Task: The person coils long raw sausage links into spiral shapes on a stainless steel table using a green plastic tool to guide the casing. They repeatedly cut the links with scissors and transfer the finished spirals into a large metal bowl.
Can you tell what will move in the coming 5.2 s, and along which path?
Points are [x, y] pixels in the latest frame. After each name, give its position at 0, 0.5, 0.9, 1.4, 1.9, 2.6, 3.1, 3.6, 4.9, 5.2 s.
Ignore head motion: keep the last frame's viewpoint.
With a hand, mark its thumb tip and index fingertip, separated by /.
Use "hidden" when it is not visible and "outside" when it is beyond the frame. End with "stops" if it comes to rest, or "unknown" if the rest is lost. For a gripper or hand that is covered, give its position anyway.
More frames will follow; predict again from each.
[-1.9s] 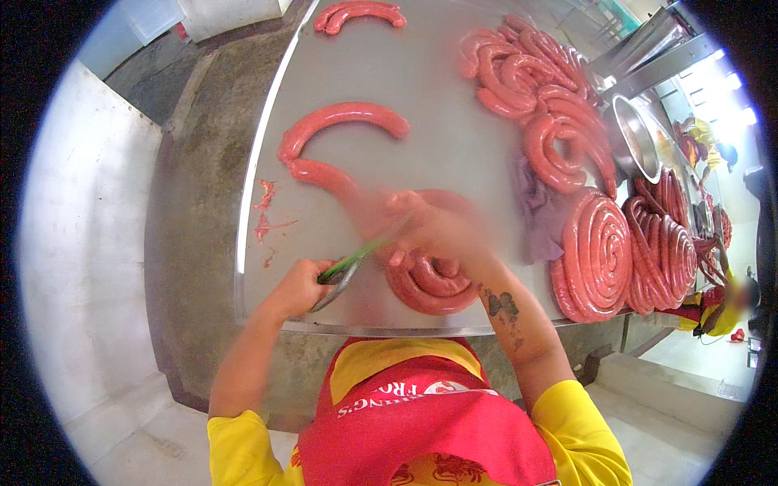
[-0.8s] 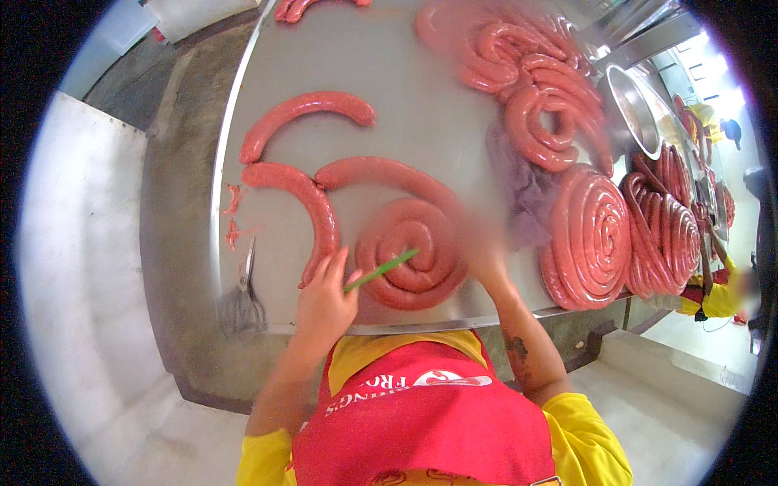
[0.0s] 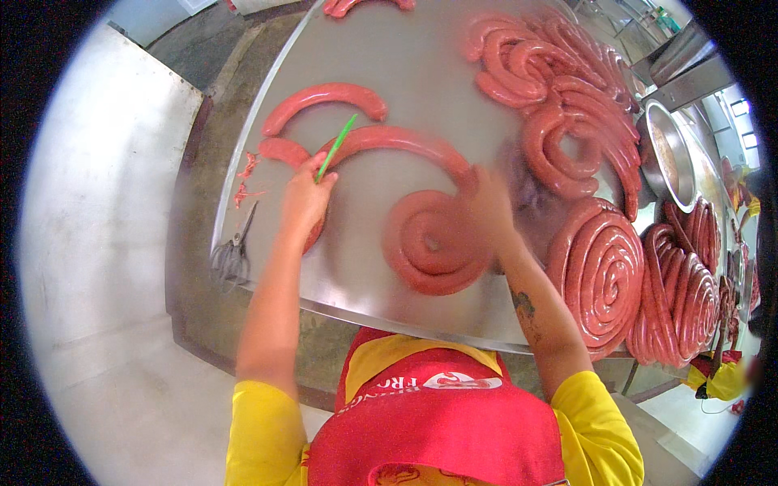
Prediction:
green plastic netting needle: [336, 148] [360, 133] [351, 145] [335, 183] [386, 253] [422, 308] [541, 228] [473, 125] [410, 249] [455, 176]
long coiled raw sausage: [434, 234] [432, 237] [430, 237] [429, 242] [418, 260] [422, 275] [413, 270] [429, 268] [417, 262] [415, 259]
left hand: [331, 176]/[320, 163] [356, 157]/[334, 142] [336, 179]/[330, 164] [344, 218]/[332, 206] [374, 271]/[357, 252] [410, 325]/[395, 320] [533, 274]/[543, 277] [483, 150]/[495, 158] [391, 266]/[399, 254] [414, 176]/[436, 162]
right hand: [461, 187]/[469, 174] [470, 201]/[476, 185] [466, 202]/[474, 185] [459, 211]/[464, 200] [459, 255]/[468, 238] [460, 232]/[454, 235] [457, 243]/[450, 242] [482, 210]/[460, 213] [471, 221]/[473, 208] [466, 219]/[469, 199]

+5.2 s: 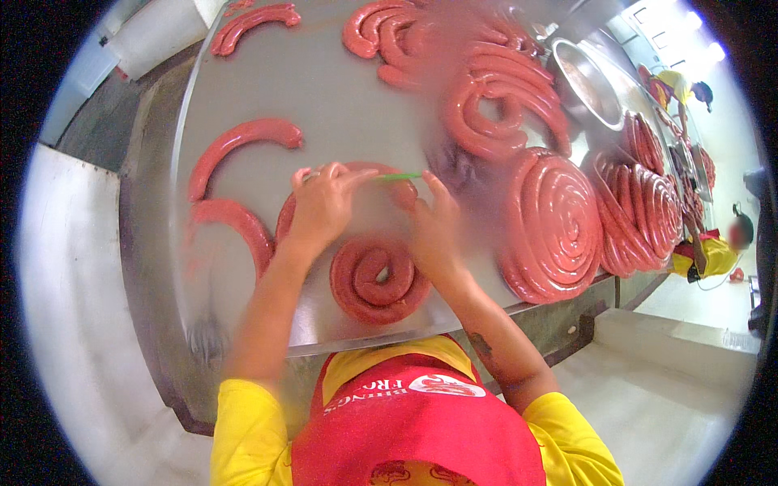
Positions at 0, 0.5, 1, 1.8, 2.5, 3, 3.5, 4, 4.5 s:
green plastic netting needle: [389, 177] [421, 108] [264, 53] [277, 58] [261, 61] [379, 250] [378, 136] [251, 49] [360, 166]
long coiled raw sausage: [379, 270] [382, 267] [378, 269] [373, 263] [373, 267] [369, 260] stops
left hand: [350, 191]/[366, 170] [421, 133]/[413, 134] [284, 37]/[288, 54] [290, 31]/[303, 41] [262, 47]/[278, 53] [352, 264]/[361, 238] [366, 155]/[376, 144] [264, 72]/[267, 73] [330, 181]/[343, 164]
right hand: [413, 215]/[410, 194] [404, 216]/[403, 213] [394, 221]/[395, 216] [356, 191]/[365, 196] [376, 216]/[376, 221] [379, 175]/[380, 183] [380, 188]/[379, 180] [380, 179]/[375, 191] [391, 186]/[395, 173]

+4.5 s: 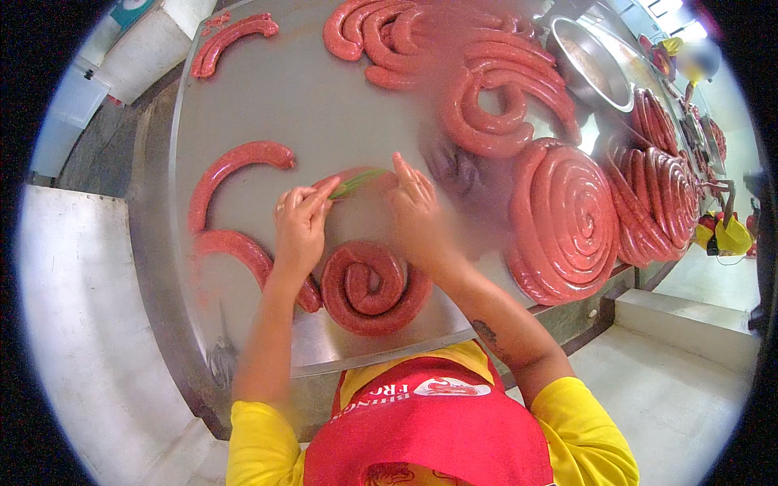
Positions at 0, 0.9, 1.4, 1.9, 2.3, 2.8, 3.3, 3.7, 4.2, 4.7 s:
green plastic netting needle: [354, 183] [356, 248] [339, 220] [340, 171] [388, 183] [309, 68] [319, 76] [171, 106] [318, 192] [310, 189]
long coiled raw sausage: [371, 278] [371, 274] [374, 275] [371, 278] [372, 279] [371, 277] [364, 276] [353, 262] [362, 263] [364, 273]
left hand: [325, 202]/[336, 184] [333, 257]/[345, 242] [355, 238]/[362, 221] [328, 202]/[334, 177] [365, 198]/[375, 183] [323, 67]/[336, 74] [316, 65]/[355, 70] [170, 112]/[187, 90] [304, 219]/[313, 201] [291, 227]/[296, 205]
right hand: [389, 200]/[392, 186] [393, 186]/[387, 196] [395, 202]/[398, 197] [396, 206]/[396, 192] [386, 211]/[385, 200] [383, 221]/[383, 211] [344, 221]/[356, 196] [330, 203]/[324, 198] [388, 204]/[382, 201] [371, 211]/[376, 193]

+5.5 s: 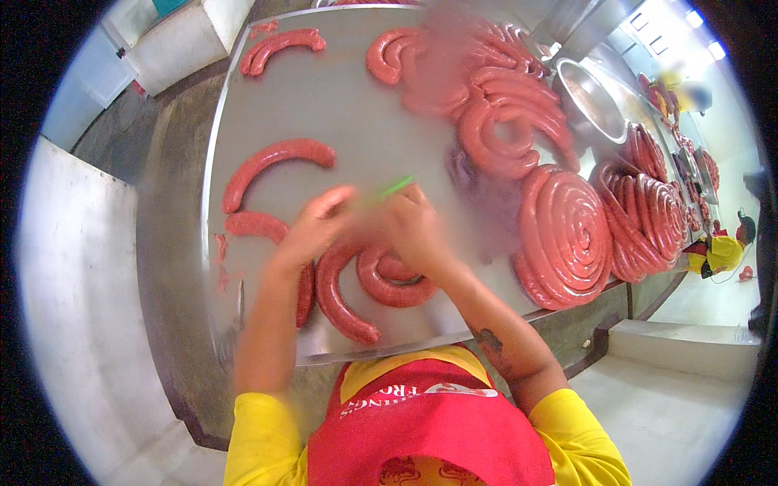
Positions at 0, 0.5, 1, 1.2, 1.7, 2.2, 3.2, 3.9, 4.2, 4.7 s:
green plastic netting needle: [388, 192] [295, 101] [193, 97] [173, 99] [118, 128] [303, 289] [241, 106] [103, 134] [111, 148] [300, 297]
long coiled raw sausage: [393, 267] [383, 263] [376, 269] [373, 268] [379, 266] [378, 258] [374, 267] [370, 275] [370, 278] [363, 276]
left hand: [360, 211]/[365, 197] [314, 121]/[313, 131] [200, 105]/[217, 110] [179, 108]/[195, 111] [123, 128]/[132, 127] [286, 307]/[293, 304] [251, 114]/[261, 119] [115, 139]/[128, 136] [121, 152]/[135, 148] [282, 319]/[288, 311]
right hand: [380, 216]/[377, 205] [328, 192]/[325, 194] [314, 212]/[312, 216] [316, 209]/[312, 218] [322, 219]/[317, 228] [333, 181]/[330, 185] [329, 204]/[320, 205] [315, 236]/[307, 232] [316, 248]/[306, 247] [313, 227]/[317, 225]

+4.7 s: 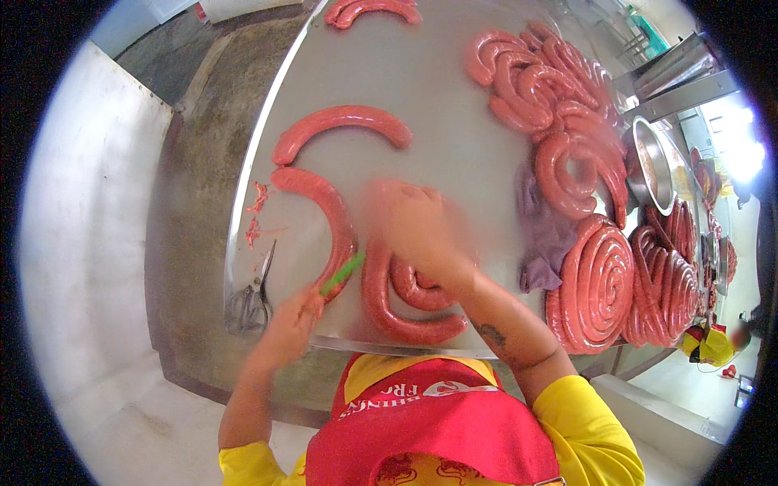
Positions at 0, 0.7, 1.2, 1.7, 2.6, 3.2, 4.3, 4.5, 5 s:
green plastic netting needle: [339, 276] [348, 277] [390, 183] [350, 171] [345, 188] [346, 195] [112, 140] [315, 162] [379, 247]
long coiled raw sausage: [416, 275] [420, 276] [421, 280] [416, 280] [418, 282] [419, 280] [423, 254] stops
left hand: [314, 295]/[320, 287] [324, 294]/[328, 273] [356, 206]/[364, 186] [334, 205]/[341, 190] [331, 216]/[334, 195] [348, 215]/[358, 200] [168, 100]/[192, 90] [291, 182]/[297, 189] [383, 259]/[373, 242]
right hand: [378, 209]/[380, 206] [415, 207]/[419, 193] [403, 234]/[400, 220] [389, 234]/[381, 220] [379, 235]/[377, 224] [375, 240]/[373, 228] [373, 251]/[365, 246] [365, 244]/[359, 238] [463, 251]/[471, 235]

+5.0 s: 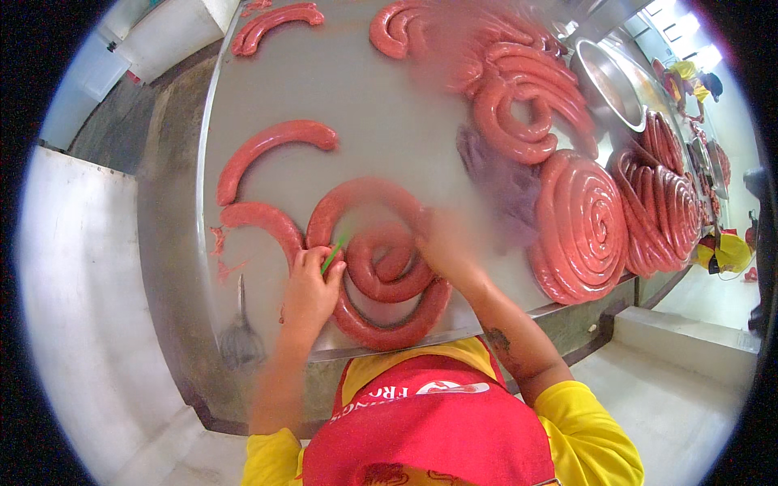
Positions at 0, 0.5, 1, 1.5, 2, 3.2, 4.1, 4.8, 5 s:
green plastic netting needle: [332, 255] [354, 262] [329, 262] [305, 290] [253, 378] [395, 300] [416, 251] [360, 280] [352, 279]
long coiled raw sausage: [383, 247] [385, 217] [387, 216] [382, 213] [382, 213] [387, 217] [397, 218] [411, 197] [412, 154]
left hand: [339, 265]/[325, 251] [352, 282]/[340, 266] [337, 284]/[320, 275] [314, 308]/[298, 300] [272, 382]/[264, 376] [392, 319]/[383, 308] [406, 279]/[393, 257] [370, 296]/[360, 289] [361, 299]/[351, 292]
right hand: [423, 232]/[428, 213] [387, 172]/[378, 152] [380, 150]/[377, 145] [349, 158]/[341, 152] [234, 262]/[226, 246] [376, 154]/[376, 151] [427, 188]/[432, 179] [428, 153]/[427, 161] [426, 125]/[416, 115]

